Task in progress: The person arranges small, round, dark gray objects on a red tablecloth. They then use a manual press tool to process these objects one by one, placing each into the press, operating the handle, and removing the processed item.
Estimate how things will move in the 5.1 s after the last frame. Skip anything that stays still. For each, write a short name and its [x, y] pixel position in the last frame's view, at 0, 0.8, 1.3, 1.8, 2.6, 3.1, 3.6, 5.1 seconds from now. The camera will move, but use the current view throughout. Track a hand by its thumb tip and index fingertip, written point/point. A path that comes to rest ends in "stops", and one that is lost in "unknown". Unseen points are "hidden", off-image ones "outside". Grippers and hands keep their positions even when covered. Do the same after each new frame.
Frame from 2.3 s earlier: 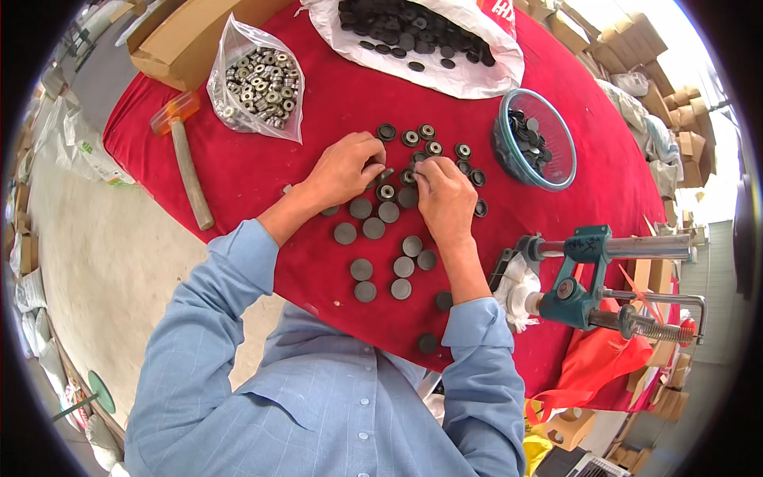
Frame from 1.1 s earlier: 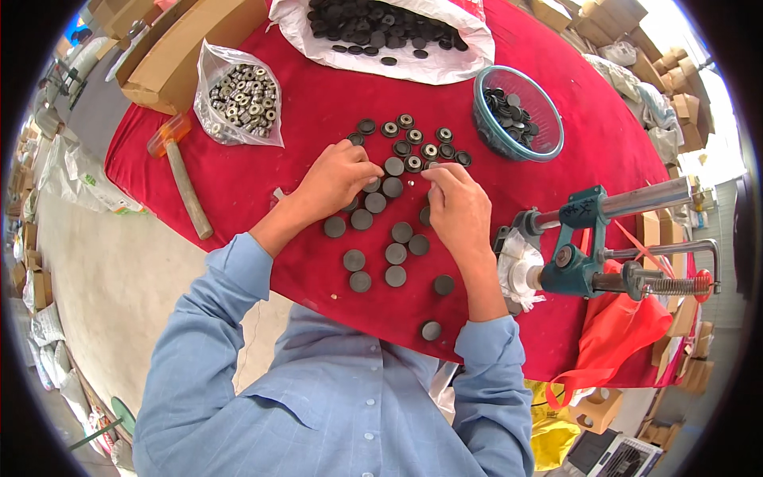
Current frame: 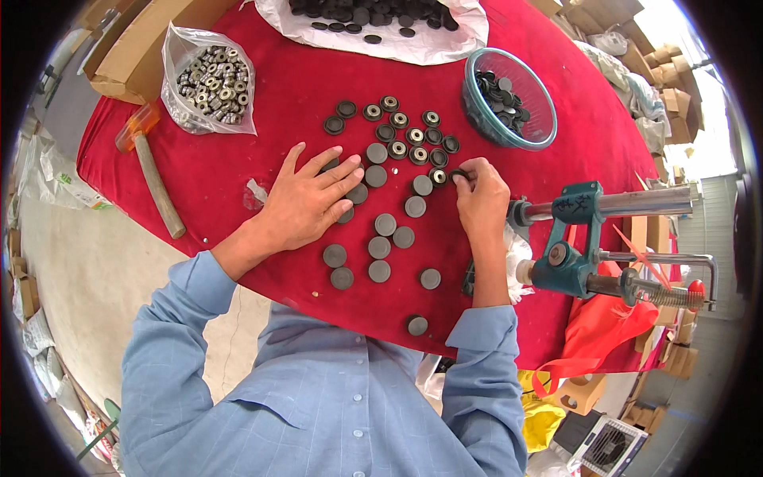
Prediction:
dark gray round cap: [334, 124] [334, 124] [333, 125] [342, 130] [373, 141] [392, 149] [392, 153] [388, 153]
dark gray round cap: [459, 176] [441, 173] [438, 175] hidden hidden hidden hidden [437, 185]
dark gray round cap: [438, 157] [438, 157] [438, 157] [435, 156] [435, 150] [412, 155] stops
left hand: [341, 204]/[357, 173] [346, 207]/[357, 173] [323, 136]/[325, 111] [342, 137]/[343, 119] [393, 160]/[401, 149] [383, 161]/[390, 153] [382, 174]/[386, 159] [373, 138]/[373, 130]
right hand: [457, 177]/[462, 165] [449, 188]/[445, 176] [441, 198]/[437, 181] [437, 154]/[447, 147] [437, 151]/[442, 141] [416, 162]/[419, 155] [420, 181]/[416, 159] [439, 125]/[435, 114]

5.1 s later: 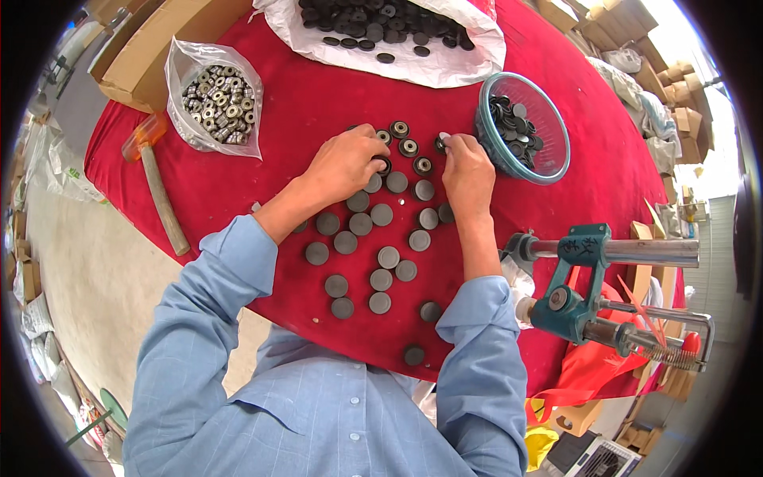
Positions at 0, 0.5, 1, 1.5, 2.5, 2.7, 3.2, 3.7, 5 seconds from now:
dark gray round cap: hidden hidden hidden [462, 168] [438, 168] [442, 167] [425, 162] [423, 162] hidden
dark gray round cap: hidden [384, 155] [390, 138] [390, 140] [390, 143] [395, 144] [389, 143] [397, 145] [397, 145]
left hand: [382, 164]/[383, 155] [380, 159]/[383, 143] [378, 140]/[384, 128] [370, 151]/[389, 138] [379, 150]/[385, 137] [373, 151]/[385, 137] [365, 156]/[385, 139] [347, 145]/[357, 120] [379, 158]/[388, 142]
right hand: [450, 153]/[447, 141] [448, 159]/[445, 144] [447, 166]/[445, 147] [462, 175]/[472, 161] [431, 170]/[440, 160] [439, 169]/[448, 158] [432, 164]/[434, 153] [427, 191]/[424, 165] [411, 155]/[412, 144]

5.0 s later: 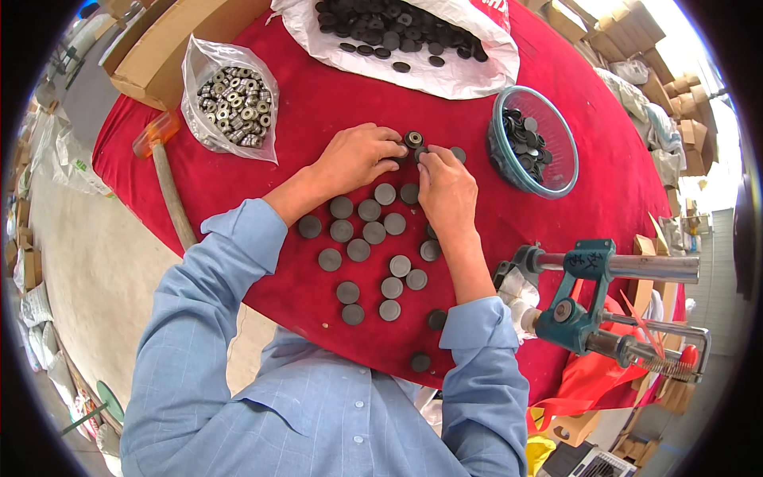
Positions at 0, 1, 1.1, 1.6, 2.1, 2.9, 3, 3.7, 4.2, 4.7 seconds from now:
dark gray round cap: hidden hidden hidden [523, 125] [426, 128] [420, 138] [419, 138] [412, 136] stops
dark gray round cap: hidden hidden hidden hidden hidden hidden hidden [393, 143] [396, 202] [389, 305]
left hand: [393, 167]/[402, 151] [390, 164]/[404, 152] [386, 164]/[401, 152] [390, 166]/[404, 155] [391, 165]/[404, 155] [391, 166]/[405, 154] [392, 167]/[405, 154] [386, 154]/[392, 136] [387, 222]/[394, 188] [382, 319]/[388, 298]
right hand: [424, 165]/[426, 155] [433, 165]/[432, 155] [485, 139]/[484, 127] [519, 136]/[528, 131] [436, 130]/[431, 117] [422, 134]/[422, 132] [422, 134]/[421, 132] [410, 158]/[413, 137] [399, 219]/[410, 193] [392, 319]/[403, 308]

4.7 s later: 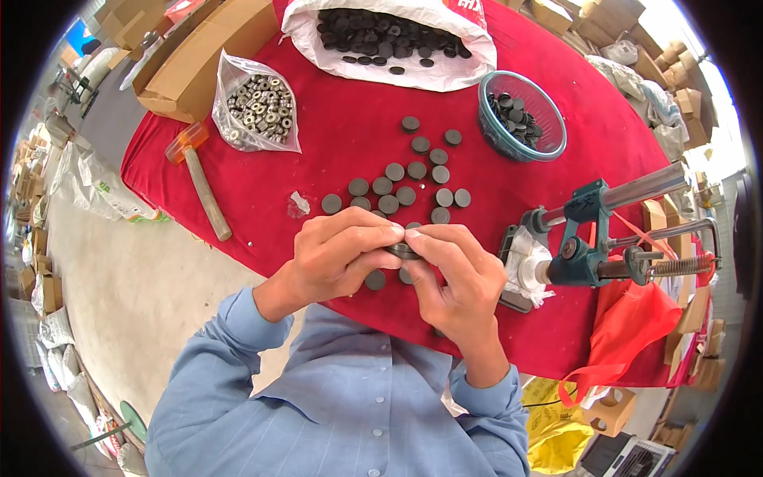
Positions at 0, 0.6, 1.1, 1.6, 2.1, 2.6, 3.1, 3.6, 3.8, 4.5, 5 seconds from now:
dark gray round cap: [453, 137] [453, 137] [453, 137] [453, 137] [438, 156] [446, 172] stops
dark gray round cap: [410, 124] [410, 124] [410, 124] [410, 124] [422, 143] [428, 158] stops
dark gray round cap: [404, 249] [397, 296] [460, 244] hidden hidden hidden hidden hidden hidden hidden hidden
left hand: [398, 256]/[400, 229] [391, 297]/[395, 280] [378, 295]/[351, 214] [398, 255]/[371, 174] [414, 161]/[421, 125] [401, 190]/[421, 159] [433, 199]/[447, 173] [439, 227]/[451, 194] [437, 228]/[450, 195] [409, 179]/[420, 155] [419, 199]/[430, 182]
right hand: [408, 257]/[414, 235] [402, 302]/[411, 287] [461, 285]/[475, 262] [406, 255]/[455, 208] [443, 153]/[445, 132] [465, 253]/[461, 231] [402, 304]/[401, 299] [394, 306]/[396, 303] [389, 304]/[391, 301] [401, 301]/[394, 298] [400, 301]/[395, 300]

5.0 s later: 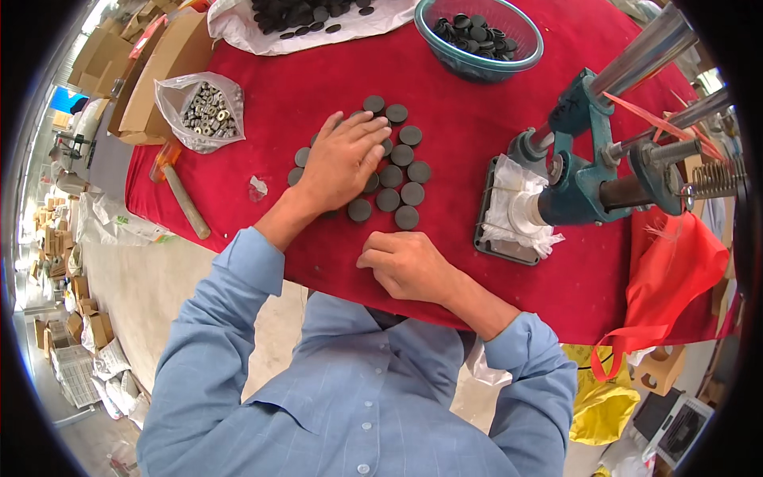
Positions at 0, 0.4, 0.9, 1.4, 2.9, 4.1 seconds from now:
left hand: [377, 149]/[387, 127] [349, 142]/[358, 117] [372, 176]/[379, 150] [289, 197]/[286, 172] [321, 227]/[318, 194] [388, 244]/[383, 191]
right hand: [377, 266]/[367, 265] [378, 261]/[367, 260] [379, 268]/[370, 266] [416, 217]/[400, 201] [427, 190]/[402, 160] [447, 175]/[443, 147]

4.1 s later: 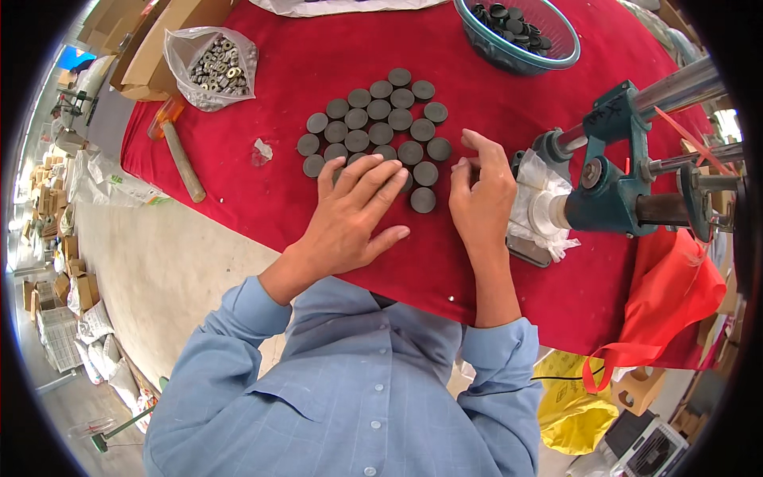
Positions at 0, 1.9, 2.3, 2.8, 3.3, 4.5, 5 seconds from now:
dark gray round cap: [422, 200] [422, 200] [422, 200] [422, 200] [422, 200] [437, 197] [410, 217]
dark gray round cap: [399, 78] [399, 78] [399, 78] [399, 78] [409, 68] [413, 91] [413, 91]
dark gray round cap: hidden hidden hidden [337, 180] [362, 204] [367, 205] [387, 224]
left hand: [397, 228]/[399, 171] [359, 166]/[357, 126] [380, 150]/[379, 110] [348, 138]/[332, 95] [398, 83]/[390, 54] [371, 217]/[368, 195] [415, 232]/[405, 191]
right hand: [468, 164]/[468, 135] [459, 176]/[450, 152] [459, 176]/[451, 153] [469, 161]/[472, 131] [482, 155]/[484, 128] [430, 210]/[440, 190] [528, 269]/[532, 253]

